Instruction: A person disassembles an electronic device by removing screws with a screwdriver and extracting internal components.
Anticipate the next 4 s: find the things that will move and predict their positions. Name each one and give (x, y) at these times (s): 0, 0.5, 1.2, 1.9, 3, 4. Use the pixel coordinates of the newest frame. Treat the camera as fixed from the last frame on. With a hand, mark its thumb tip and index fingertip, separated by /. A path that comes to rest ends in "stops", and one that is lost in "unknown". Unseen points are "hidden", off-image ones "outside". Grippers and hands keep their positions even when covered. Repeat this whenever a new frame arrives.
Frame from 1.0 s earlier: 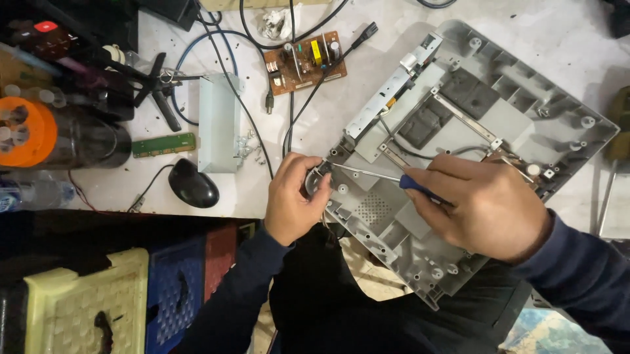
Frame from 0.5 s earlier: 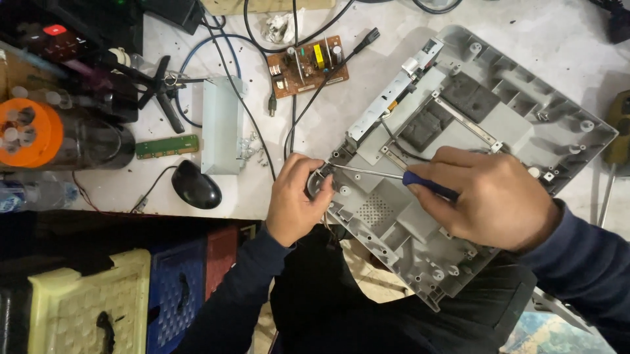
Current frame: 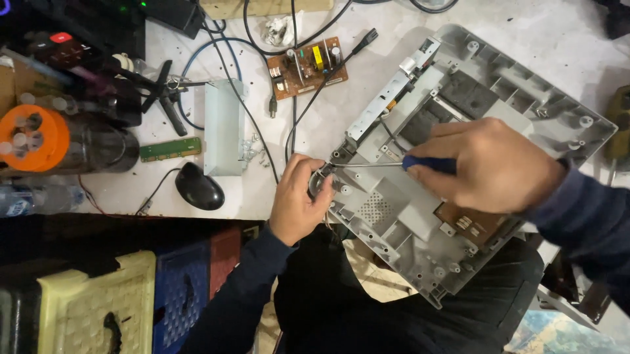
blue-handled screwdriver: (400, 164) (400, 158) (544, 292) (611, 302) (411, 278) (442, 283)
gray plastic device chassis: (468, 159) (465, 161) (463, 173) (465, 193) (456, 200) (457, 199)
small black connector with wires: hidden hidden (342, 253) (342, 253) (407, 284) (426, 300)
left hand: (329, 178)/(323, 167) (329, 179)/(322, 167) (341, 187)/(331, 176) (375, 258)/(358, 265) (375, 232)/(359, 229) (376, 232)/(359, 233)
right hand: (417, 169)/(406, 165) (415, 164)/(408, 153) (503, 299)/(512, 308) (564, 301)/(564, 282) (378, 276)/(418, 264) (407, 274)/(436, 261)

